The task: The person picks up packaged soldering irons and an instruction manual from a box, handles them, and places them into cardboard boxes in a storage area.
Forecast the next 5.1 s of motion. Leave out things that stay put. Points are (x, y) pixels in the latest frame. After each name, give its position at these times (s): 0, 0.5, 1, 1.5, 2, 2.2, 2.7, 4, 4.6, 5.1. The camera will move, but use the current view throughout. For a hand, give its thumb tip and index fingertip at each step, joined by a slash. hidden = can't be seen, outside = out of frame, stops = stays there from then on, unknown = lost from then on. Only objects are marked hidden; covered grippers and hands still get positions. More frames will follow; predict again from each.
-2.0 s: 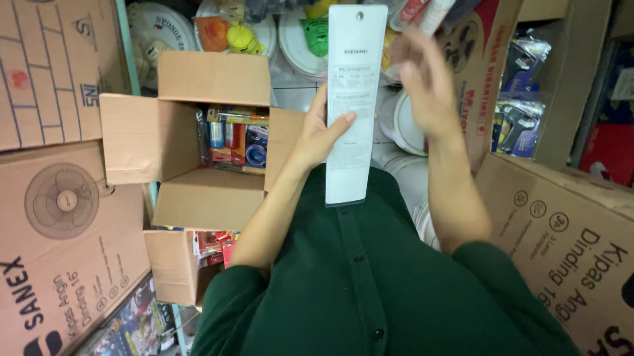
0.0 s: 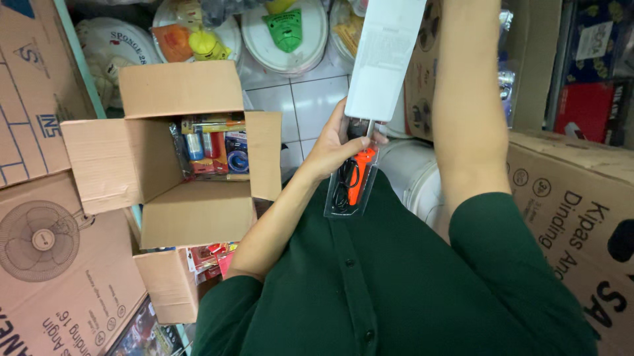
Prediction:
orange soldering iron in clear blister pack: (360, 153) (365, 156) (366, 157) (366, 158) (362, 156) (353, 150) (329, 114) (333, 107) (327, 90) (340, 96)
white printed instruction card: hidden hidden (381, 36) (379, 35) (384, 27) (460, 12) (353, 141) (404, 79) (359, 120) (357, 122)
left hand: (367, 138)/(365, 94) (372, 143)/(372, 103) (371, 138)/(371, 108) (369, 139)/(370, 111) (368, 139)/(369, 113) (358, 131)/(355, 105) (308, 86)/(316, 65) (330, 109)/(321, 81) (317, 79)/(316, 60) (341, 102)/(324, 69)

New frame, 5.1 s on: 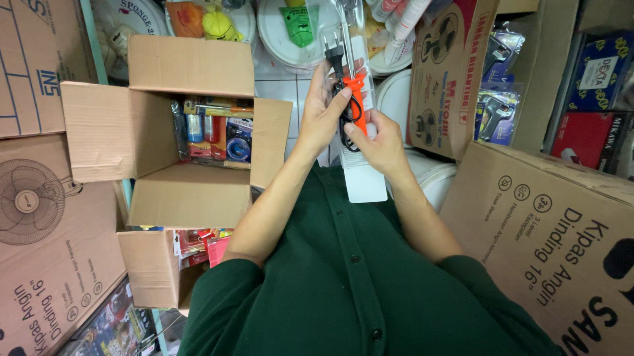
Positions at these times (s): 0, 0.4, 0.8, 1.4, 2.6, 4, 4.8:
orange soldering iron in clear blister pack: (348, 85) (343, 88) (348, 91) (345, 92) (341, 106) (331, 96) (334, 98)
white printed instruction card: (361, 114) (358, 117) (355, 118) (357, 115) (342, 59) (341, 63) (318, 53)
left hand: (348, 90)/(335, 56) (343, 92)/(335, 60) (347, 102)/(338, 58) (347, 109)/(337, 62) (346, 114)/(338, 76) (331, 104)/(327, 72) (327, 80)/(320, 68)
right hand: (349, 127)/(355, 124) (350, 128)/(355, 128) (359, 117)/(351, 123) (355, 124)/(353, 117) (355, 91)/(358, 87) (340, 121)/(353, 85) (346, 125)/(356, 93)

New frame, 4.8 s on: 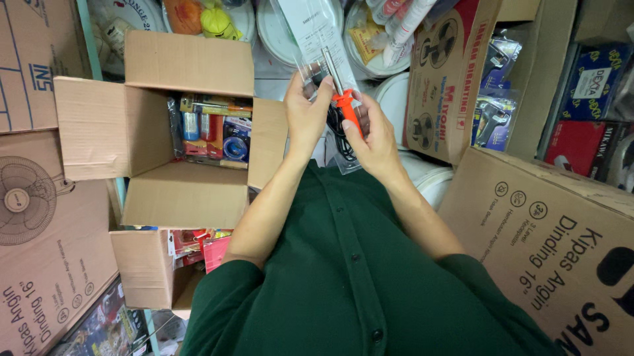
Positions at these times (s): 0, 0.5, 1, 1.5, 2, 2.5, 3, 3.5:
orange soldering iron in clear blister pack: (335, 97) (332, 95) (339, 91) (347, 105) (337, 113) (324, 98) (338, 107) (341, 109)
white printed instruction card: (320, 51) (327, 62) (342, 69) (361, 78) (424, 54) (380, 77) (372, 65) (371, 67)
left hand: (328, 79)/(321, 67) (321, 74)/(317, 66) (343, 98)/(332, 70) (350, 115)/(342, 75) (341, 118)/(335, 85) (332, 92)/(327, 74) (348, 109)/(343, 86) (351, 111)/(346, 90)
right hand: (346, 124)/(357, 93) (337, 134)/(347, 95) (344, 122)/(347, 101) (373, 104)/(370, 89) (433, 46)/(445, 25) (386, 88)/(389, 72) (376, 82)/(379, 75) (374, 84)/(378, 76)

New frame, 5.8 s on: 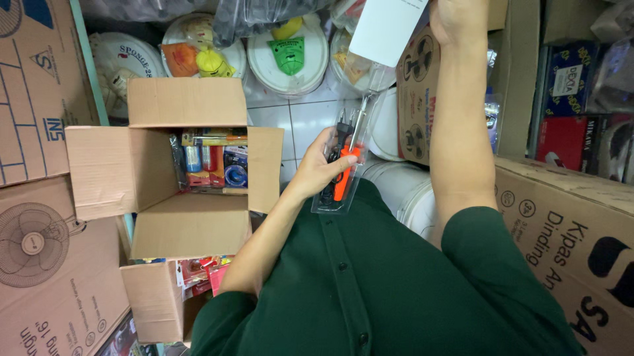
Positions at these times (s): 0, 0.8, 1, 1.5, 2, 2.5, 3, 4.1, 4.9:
orange soldering iron in clear blister pack: (348, 148) (352, 147) (352, 148) (352, 149) (355, 154) (354, 155) (354, 155) (353, 160) (324, 117)
white printed instruction card: hidden hidden (392, 38) (391, 43) (387, 54) (388, 57) (385, 56) (371, 70) (270, 57)
left hand: (354, 159)/(352, 134) (358, 160)/(358, 138) (357, 162)/(357, 141) (359, 163)/(359, 141) (363, 159)/(363, 136) (364, 158)/(364, 138) (364, 158)/(363, 137) (363, 161)/(361, 134) (330, 133)/(309, 98)

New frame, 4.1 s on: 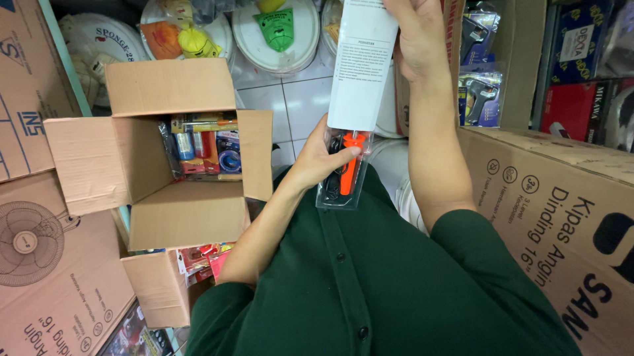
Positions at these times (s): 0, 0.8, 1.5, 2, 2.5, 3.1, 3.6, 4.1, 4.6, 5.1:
orange soldering iron in clear blister pack: (347, 148) (315, 104) (312, 106) (310, 101) (307, 102) (310, 102) (312, 104) (327, 128) (342, 151) (340, 149)
white printed instruction card: (363, 51) (254, 41) (253, 43) (254, 39) (250, 41) (258, 42) (261, 41) (288, 41) (338, 53) (344, 54)
left hand: (357, 149)/(354, 121) (322, 120)/(299, 84) (313, 119)/(304, 84) (313, 113)/(311, 82) (317, 103)/(313, 91) (319, 104)/(312, 86) (321, 106)/(312, 90) (330, 118)/(334, 105) (350, 146)/(353, 131) (348, 142)/(353, 130)
right hand: outside (329, 113)/(333, 101) (323, 124)/(330, 113) (320, 113)/(327, 106) (320, 117)/(327, 113) (324, 117)/(332, 114) (325, 118)/(332, 117) (375, 55)/(360, 23) outside outside

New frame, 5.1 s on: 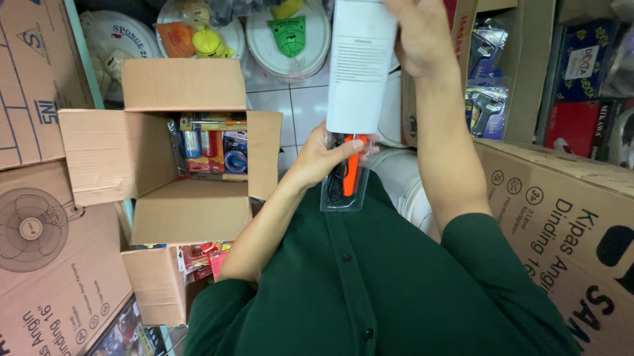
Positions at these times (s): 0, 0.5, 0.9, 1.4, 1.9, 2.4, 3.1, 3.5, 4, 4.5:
orange soldering iron in clear blister pack: (350, 148) (354, 159) (355, 153) (335, 133) (335, 114) (335, 110) (342, 106) (342, 99) stops
white printed instruction card: (360, 54) (366, 61) (363, 60) (317, 45) (308, 37) (305, 37) (313, 31) (308, 29) stops
left hand: (359, 142)/(364, 130) (365, 146)/(366, 130) (365, 146)/(364, 121) (340, 122)/(332, 97) (329, 120)/(281, 83) (314, 114)/(318, 99) (321, 109)/(318, 105) stops
right hand: outside (377, 3)/outside outside/(372, 0) (372, 49)/(381, 13) (344, 121)/(343, 121) (343, 119)/(344, 117) (348, 115)/(349, 105) (343, 107)/(353, 85) (340, 104)/(349, 90) (338, 104)/(342, 81)

